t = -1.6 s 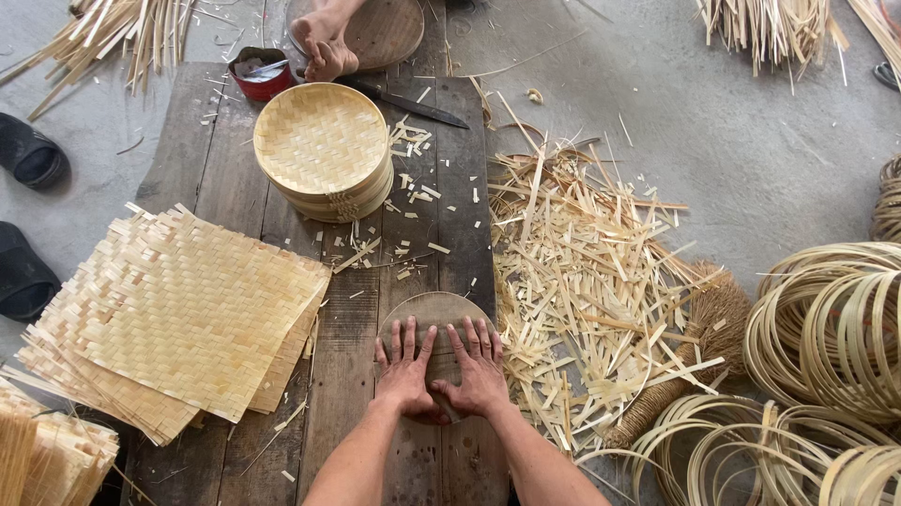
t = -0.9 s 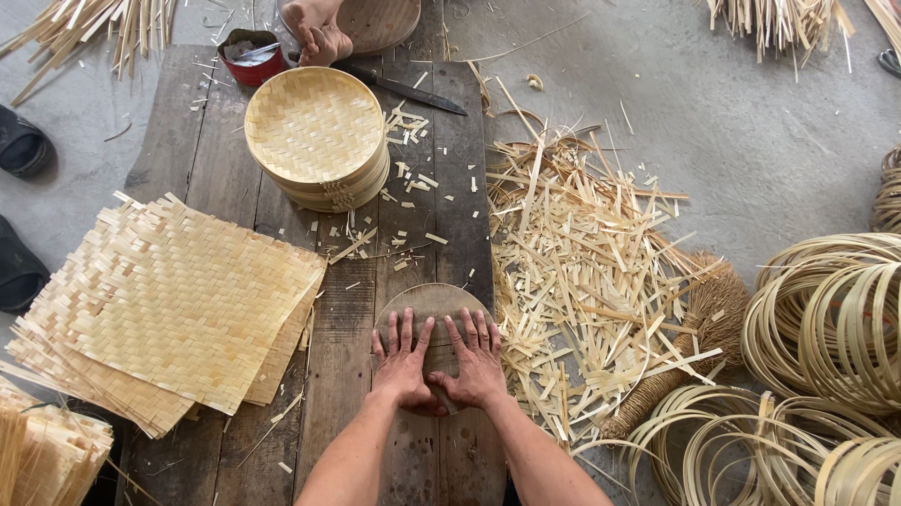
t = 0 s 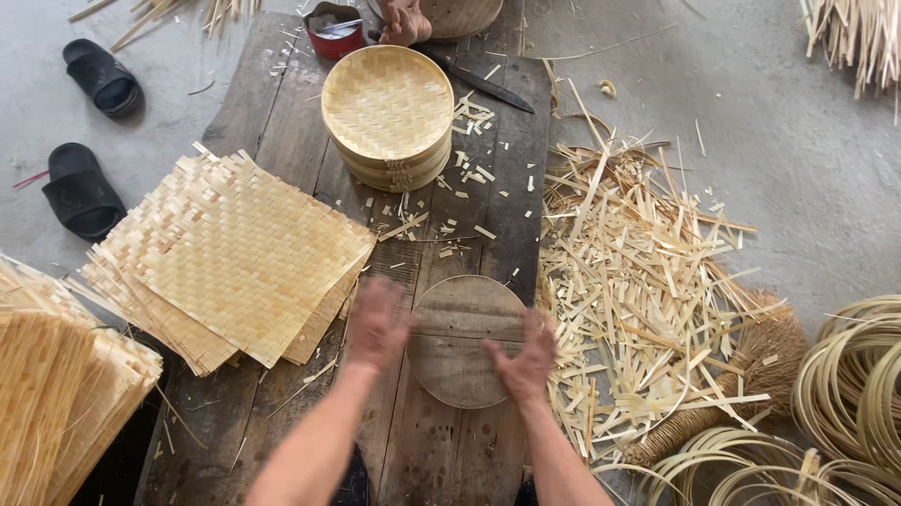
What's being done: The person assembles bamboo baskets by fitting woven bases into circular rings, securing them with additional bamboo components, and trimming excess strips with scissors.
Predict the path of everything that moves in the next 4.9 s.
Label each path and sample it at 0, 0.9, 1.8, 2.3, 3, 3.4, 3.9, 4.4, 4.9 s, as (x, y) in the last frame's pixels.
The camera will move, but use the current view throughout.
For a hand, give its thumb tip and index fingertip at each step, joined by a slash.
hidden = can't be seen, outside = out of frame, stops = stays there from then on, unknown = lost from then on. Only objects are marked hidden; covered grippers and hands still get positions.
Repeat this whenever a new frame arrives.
woven bamboo mat: (253, 259) (469, 354) stops
thin bamboo ring: hidden hidden (632, 499) (592, 366) (518, 347) (508, 338) (487, 393) (455, 355) (452, 354)
left hand: (419, 317)/(402, 287) (452, 444)/(456, 417) (415, 331)/(384, 303) (498, 320)/(517, 329) (416, 327)/(434, 347) (492, 343)/(493, 338) (426, 301)/(414, 324) (396, 335)/(391, 317) (388, 337)/(384, 325)
right hand: (484, 342)/(529, 307) (511, 369)/(521, 355) (688, 451)/(681, 455) (687, 335)/(680, 334) (628, 330)/(606, 352) (616, 328)/(589, 324) (574, 347)/(571, 381) (531, 357)/(533, 349) (519, 360)/(525, 355)

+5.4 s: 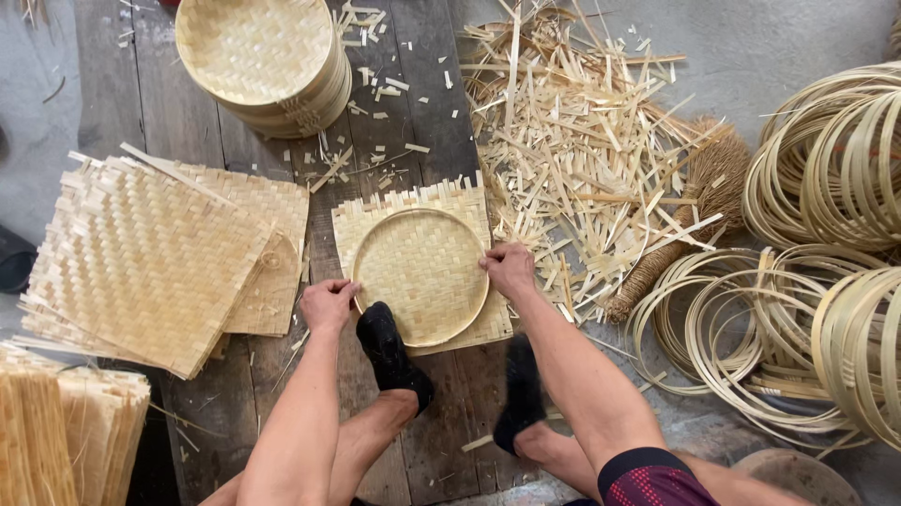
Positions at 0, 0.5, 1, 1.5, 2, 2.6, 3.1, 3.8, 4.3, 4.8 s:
woven bamboo mat: (420, 270) (420, 270) (426, 254) (424, 263) (426, 268) (425, 277) (425, 282) (422, 287) (419, 274) (464, 258)
thin bamboo ring: (420, 277) (415, 282) (429, 269) (425, 277) (425, 279) (423, 286) (423, 289) (422, 296) (417, 279) (452, 263)
left hand: (356, 285)/(347, 283) (351, 291)/(344, 289) (417, 213)/(417, 205) (413, 211)/(409, 209) (405, 205)/(405, 207) (411, 212)/(406, 220) (411, 217)/(404, 230) (353, 246)/(370, 275) (375, 241)/(357, 259) (451, 331)/(455, 312)
right hand: (482, 262)/(489, 255) (483, 268)/(487, 259) (421, 343)/(401, 294) (413, 346)/(403, 293) (429, 206)/(429, 205) (455, 216)/(460, 234) (455, 211)/(460, 234) (362, 234)/(394, 242) (498, 212)/(493, 208) (600, 372)/(601, 378)

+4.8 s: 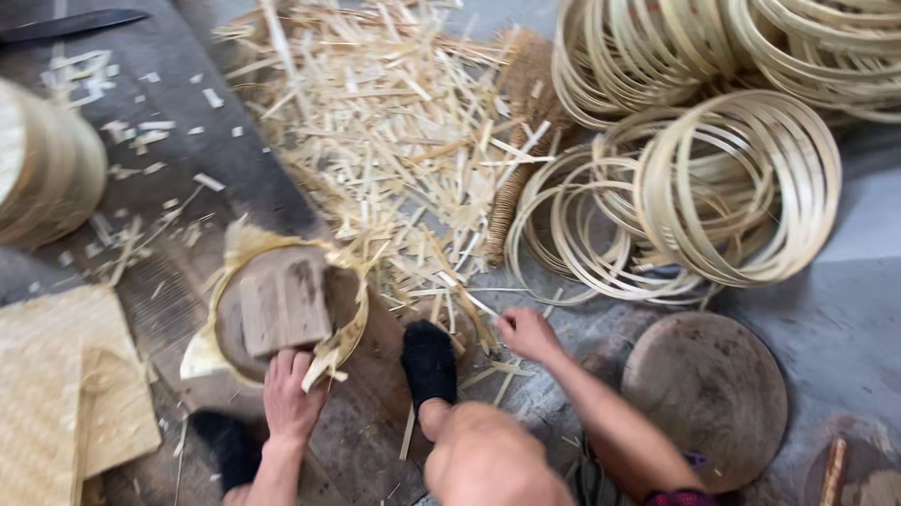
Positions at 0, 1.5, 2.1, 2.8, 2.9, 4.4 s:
round wooden mold: (286, 304) (317, 314) (324, 309) (329, 308) (330, 312) (321, 307)
woven bamboo mat: (282, 309) (317, 314) (323, 310) (330, 311) (331, 314) (319, 311)
thin bamboo ring: (287, 311) (317, 316) (323, 311) (330, 311) (331, 314) (322, 310)
metal scissors: hidden (468, 291) (395, 255) (407, 252) (401, 262) (389, 246)
left hand: (324, 375)/(315, 357) (358, 327)/(290, 281) (367, 317)/(288, 280) (368, 308)/(276, 286) (371, 302)/(278, 292) (353, 281)/(268, 287)
right hand: (497, 319)/(503, 322) (468, 306)/(486, 288) (398, 258)/(413, 237) (416, 252)/(428, 239) (406, 262)/(419, 244) (402, 244)/(416, 230)

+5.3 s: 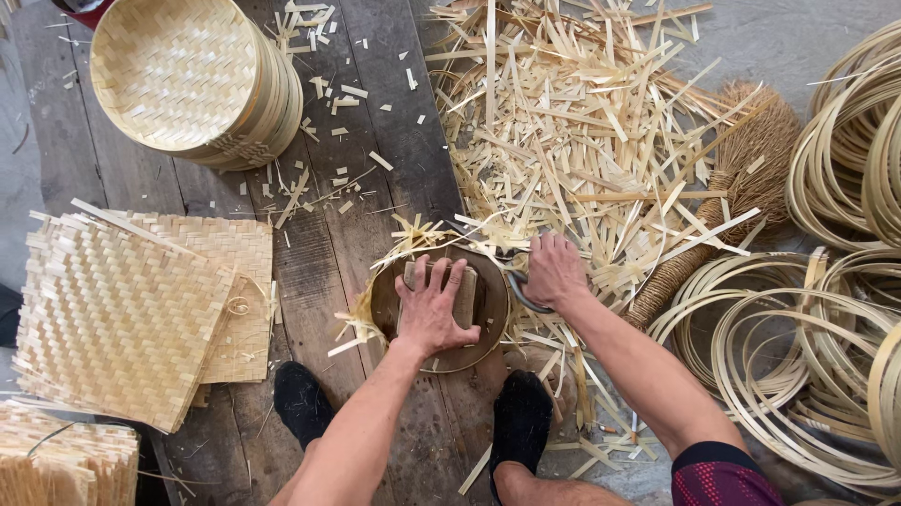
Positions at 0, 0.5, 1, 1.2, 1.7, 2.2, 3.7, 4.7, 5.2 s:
round wooden mold: (439, 306) (442, 310) (439, 313) (438, 312) (440, 313) (435, 318) (436, 317) (452, 318) (453, 321)
woven bamboo mat: (436, 305) (439, 308) (437, 310) (438, 309) (440, 310) (435, 318) (436, 317) (452, 317) (453, 321)
thin bamboo ring: (439, 306) (442, 310) (439, 313) (438, 312) (440, 313) (435, 318) (436, 317) (452, 317) (453, 321)
metal scissors: (515, 270) (524, 273) (527, 276) (517, 275) (512, 275) (515, 278) (590, 298) (578, 243) (578, 243)
left hand: (472, 339)/(460, 262) (472, 337)/(424, 261) (448, 356)/(446, 268) (442, 362)/(453, 270) (476, 337)/(413, 272) (465, 360)/(431, 270) (468, 352)/(439, 272) (454, 246)/(444, 243) (418, 248)/(409, 240)
right hand: (530, 269)/(545, 255) (539, 269)/(551, 266) (541, 274)/(555, 272) (526, 278)/(540, 264) (532, 275)/(536, 253) (523, 275)/(542, 268) (572, 276)/(578, 309) (508, 291)/(515, 280) (507, 304)/(511, 299)

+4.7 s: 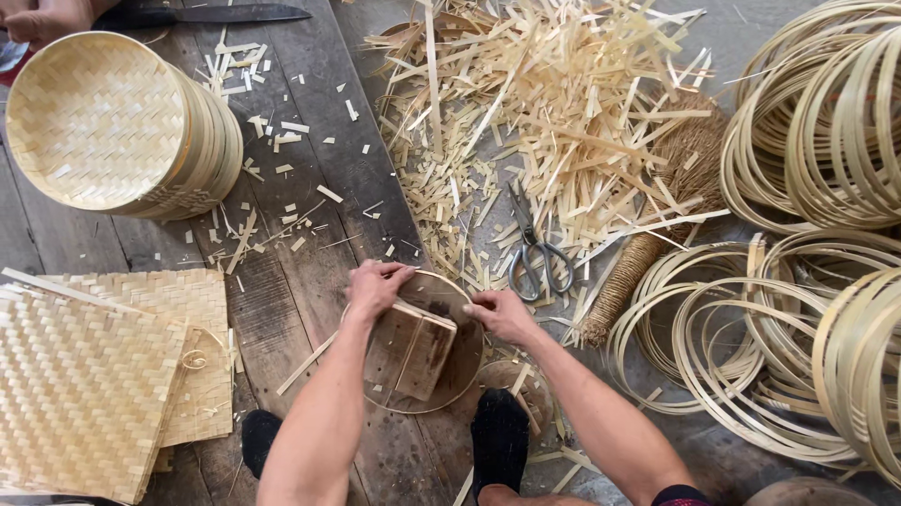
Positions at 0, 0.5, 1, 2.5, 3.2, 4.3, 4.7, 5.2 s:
round wooden mold: (417, 343) (420, 345) (419, 345) (418, 326) (416, 336) (429, 291) hidden hidden
woven bamboo mat: (417, 342) (416, 348) (411, 351) (378, 338) (364, 357) (362, 375) (379, 352) (376, 349)
thin bamboo ring: (417, 342) (416, 348) (411, 351) (382, 343) (370, 360) (362, 375) (379, 352) (376, 349)
left hand: (411, 271)/(402, 268) (375, 277)/(366, 270) (356, 330)/(348, 327) (362, 369)/(354, 334) (342, 340)/(346, 305) (289, 324)/(308, 318) (320, 295)/(324, 286) (314, 362)/(315, 352)
right hand: (470, 310)/(478, 297) (470, 323)/(475, 316) (477, 335)/(477, 335) (404, 353)/(451, 289) (420, 371)/(446, 307) (457, 343)/(449, 323) (476, 331)/(458, 325) (454, 369)/(453, 355)

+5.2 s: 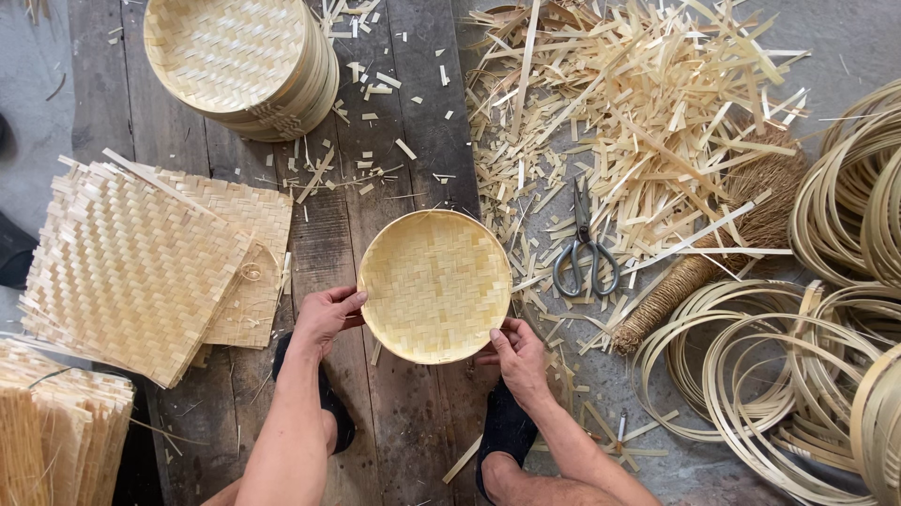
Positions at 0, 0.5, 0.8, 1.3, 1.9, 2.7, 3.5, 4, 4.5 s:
woven bamboo mat: (435, 287) (428, 283) (438, 254) (224, 27) (231, 27) (230, 18) (230, 18) (230, 18) hidden
thin bamboo ring: (435, 287) (428, 283) (438, 254) (224, 27) (231, 27) (230, 18) (230, 18) (230, 18) hidden
woven bamboo mat: (134, 273) (134, 273) (134, 273) (134, 273) (134, 273) (118, 260) (353, 213) (449, 271) (427, 254)
left hand: (365, 294)/(365, 287) (483, 318)/(463, 295) (449, 334)/(465, 307) (252, 111)/(270, 100) (260, 103)/(275, 92) (206, 296)/(188, 282) (385, 316)/(394, 294) (386, 283)/(371, 277) (374, 268)/(360, 258)
right hand: (495, 331)/(494, 320) (474, 357)/(471, 352) (490, 380)/(487, 372) (497, 382)/(496, 376) (494, 380)/(491, 372) (484, 379)/(483, 370) (539, 302)/(515, 299) (519, 283)/(522, 280) (819, 333)/(855, 334)

